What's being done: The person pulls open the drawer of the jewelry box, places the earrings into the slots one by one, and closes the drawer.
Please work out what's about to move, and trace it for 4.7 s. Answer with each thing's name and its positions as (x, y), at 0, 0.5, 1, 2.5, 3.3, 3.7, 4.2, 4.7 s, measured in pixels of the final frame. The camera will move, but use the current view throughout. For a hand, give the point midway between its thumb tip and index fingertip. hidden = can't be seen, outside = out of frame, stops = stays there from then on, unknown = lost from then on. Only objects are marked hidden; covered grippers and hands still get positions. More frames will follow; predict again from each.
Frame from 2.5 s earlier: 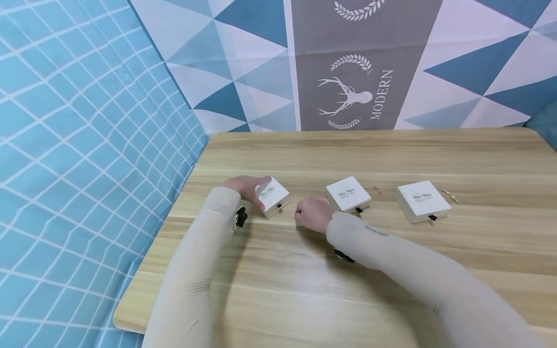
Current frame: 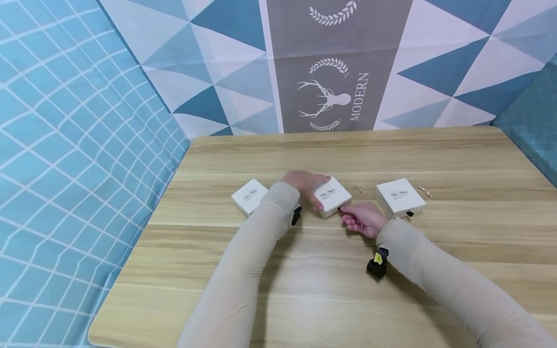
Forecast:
right hand: (336, 213) (337, 213) (340, 215) (351, 229) (358, 234) (366, 213) (361, 187) (360, 189)

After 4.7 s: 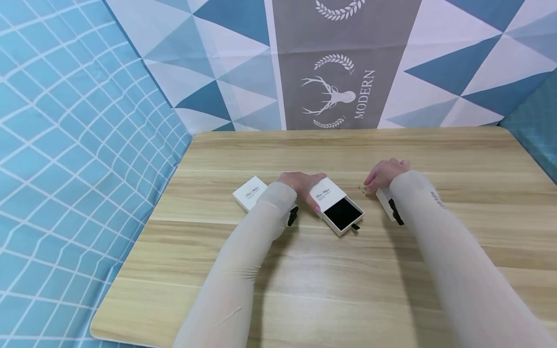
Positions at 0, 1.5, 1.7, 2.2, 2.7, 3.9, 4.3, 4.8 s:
small stud earring: (364, 191) (360, 188) (361, 189) (357, 202) (353, 209) (347, 212) stops
right hand: (364, 189) (357, 189) (359, 189) (357, 203) (354, 207) (351, 213) stops

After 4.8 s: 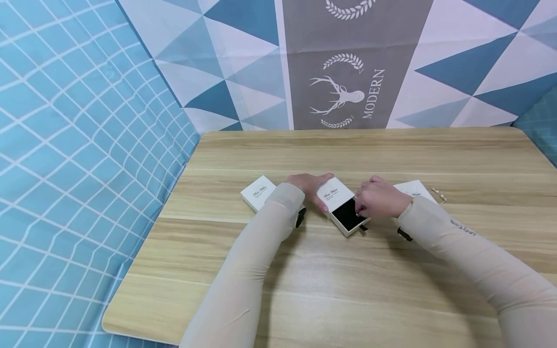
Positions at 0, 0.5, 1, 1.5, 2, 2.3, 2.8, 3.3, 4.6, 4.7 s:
right hand: (357, 216) (355, 217) (355, 200) (367, 174) (375, 181) (374, 180) (366, 189) (364, 189) (359, 188) (359, 191)

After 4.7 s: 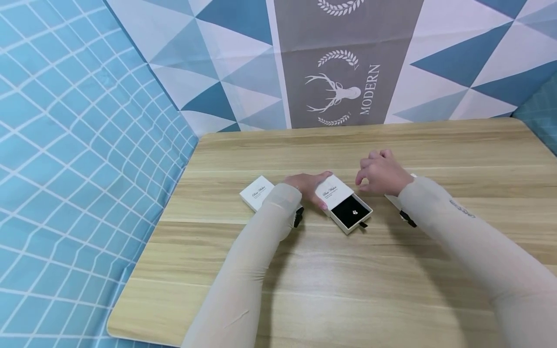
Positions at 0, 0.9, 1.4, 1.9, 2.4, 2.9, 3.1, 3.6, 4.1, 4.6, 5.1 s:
small stud earring: (358, 187) (350, 200) (349, 201) stops
right hand: (357, 188) (351, 200) (351, 201) (351, 201) (349, 204) stops

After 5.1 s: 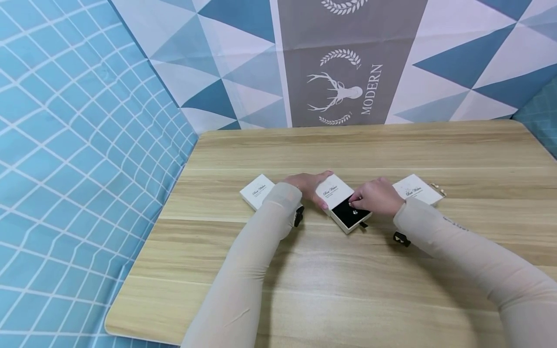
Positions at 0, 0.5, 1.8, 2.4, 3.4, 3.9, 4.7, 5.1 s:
right hand: (348, 205) (346, 205) (365, 222) (363, 234) (357, 232) (356, 230) (350, 224) (348, 222)

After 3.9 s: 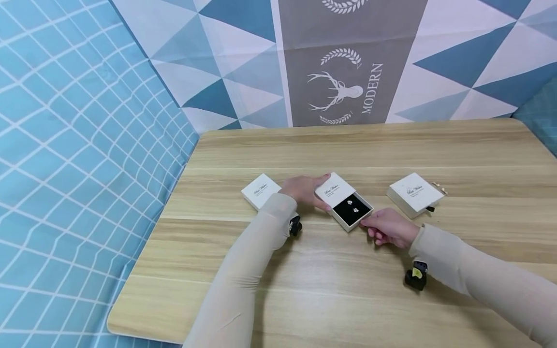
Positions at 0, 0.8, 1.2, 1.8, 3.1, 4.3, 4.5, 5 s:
white jewelry box with sliding drawer: (343, 199) (340, 197) (338, 196) (337, 195) (334, 191) stops
left hand: (328, 192) (328, 192) (328, 192) (327, 191) (327, 192) (383, 192) (399, 193) (415, 187)
right hand: (357, 229) (351, 223) (349, 220) (343, 216) (339, 209) (402, 211) (424, 213) (456, 218)

